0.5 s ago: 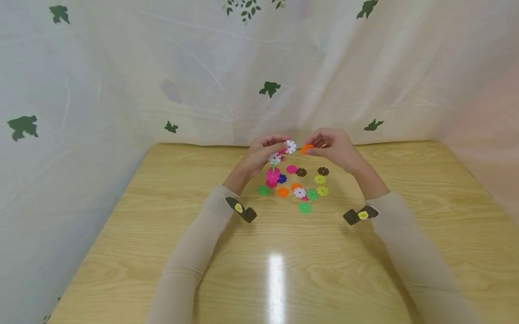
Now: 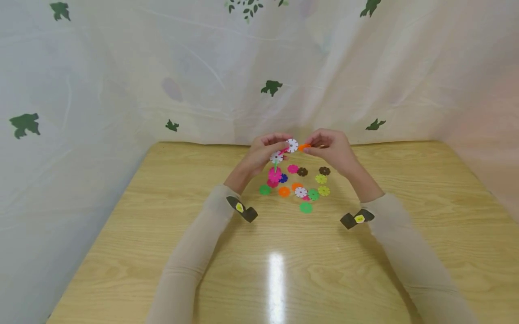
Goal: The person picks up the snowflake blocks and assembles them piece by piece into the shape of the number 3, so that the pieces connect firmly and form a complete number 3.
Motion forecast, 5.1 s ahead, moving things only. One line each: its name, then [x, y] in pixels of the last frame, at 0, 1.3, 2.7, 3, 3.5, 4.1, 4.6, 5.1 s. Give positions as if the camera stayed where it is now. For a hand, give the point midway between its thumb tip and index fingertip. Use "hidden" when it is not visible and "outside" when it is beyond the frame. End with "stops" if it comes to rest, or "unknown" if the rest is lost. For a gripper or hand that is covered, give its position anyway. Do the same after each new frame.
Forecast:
right hand: [305, 147] [303, 147] [304, 147] [303, 148] [301, 147] [310, 165] [307, 206] [308, 209]

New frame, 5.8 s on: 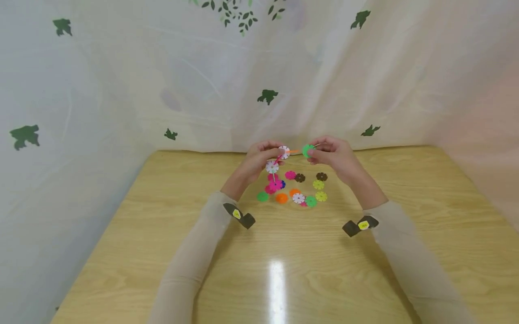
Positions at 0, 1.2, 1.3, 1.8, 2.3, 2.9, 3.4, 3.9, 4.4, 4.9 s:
multicolored snowflake block chain: [274, 167] [273, 167] [273, 167] [272, 166] [273, 165] [275, 165] [277, 167] [281, 177] [282, 182] [287, 185]
orange snowflake block: [294, 152] [290, 154] [290, 154] [291, 153] [292, 153] [294, 152] [296, 152] [291, 165] [287, 169] [288, 170]
green snowflake block: [309, 151] [302, 157] [301, 156] [300, 155] [302, 155] [302, 154] [303, 152] [297, 161] [293, 163] [294, 164]
left hand: [285, 150] [287, 149] [287, 149] [289, 151] [290, 150] [292, 149] [294, 150] [294, 157] [290, 162] [290, 165]
right hand: [308, 151] [303, 155] [302, 155] [302, 153] [303, 153] [303, 152] [305, 148] [300, 157] [298, 161] [315, 183]

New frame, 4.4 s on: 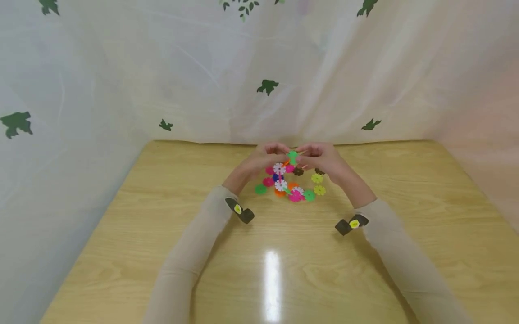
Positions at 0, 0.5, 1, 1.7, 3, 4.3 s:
yellow snowflake block: [319, 190] [319, 190] [319, 190] [318, 189] [302, 154] [298, 160]
right hand: [298, 155] [315, 178] [318, 190] [317, 190] [302, 152] [299, 160]

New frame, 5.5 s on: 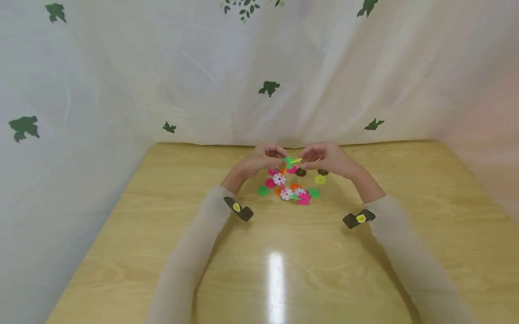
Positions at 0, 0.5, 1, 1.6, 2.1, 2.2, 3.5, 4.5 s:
green snowflake block: [314, 193] [314, 193] [315, 189] [308, 149] [306, 151] [306, 151] [301, 155] [298, 157]
right hand: [302, 162] [312, 185] [315, 190] [309, 148] [308, 150] [307, 150] [303, 152] [300, 154]

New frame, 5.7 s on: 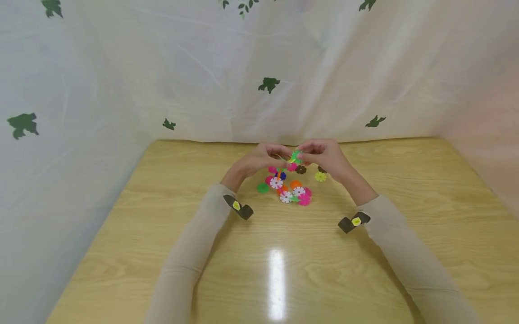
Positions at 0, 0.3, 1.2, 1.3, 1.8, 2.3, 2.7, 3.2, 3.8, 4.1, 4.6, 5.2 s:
green snowflake block: [282, 166] [280, 168] [275, 167] stops
yellow snowflake block: [292, 161] [292, 161] [285, 160] [285, 160] [285, 159] [280, 161] stops
green snowflake block: [296, 157] [295, 158] [290, 154] stops
yellow snowflake block: [320, 176] [320, 176] [320, 176] [320, 176] [320, 176] [321, 176] [308, 158] [298, 154] stops
left hand: [293, 161] [292, 161] [287, 159] [287, 159] [287, 159] [286, 156] stops
right hand: [298, 154] [297, 154] [310, 166] [313, 170] [322, 177] [323, 177] [308, 157] [300, 153] stops

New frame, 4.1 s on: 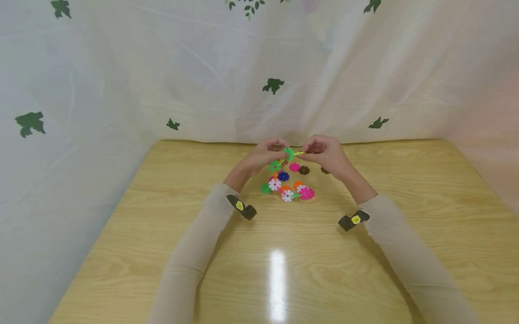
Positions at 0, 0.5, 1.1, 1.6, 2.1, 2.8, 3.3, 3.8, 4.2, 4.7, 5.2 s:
brown snowflake block: [325, 170] [325, 170] [325, 170] [325, 170] [325, 170] [325, 170] [325, 170] [326, 169] [324, 171] [309, 148] [307, 152]
right hand: [301, 154] [302, 153] [300, 155] [300, 157] [297, 155] [320, 155] [327, 167] [327, 170] [325, 171] [310, 147] [309, 152]

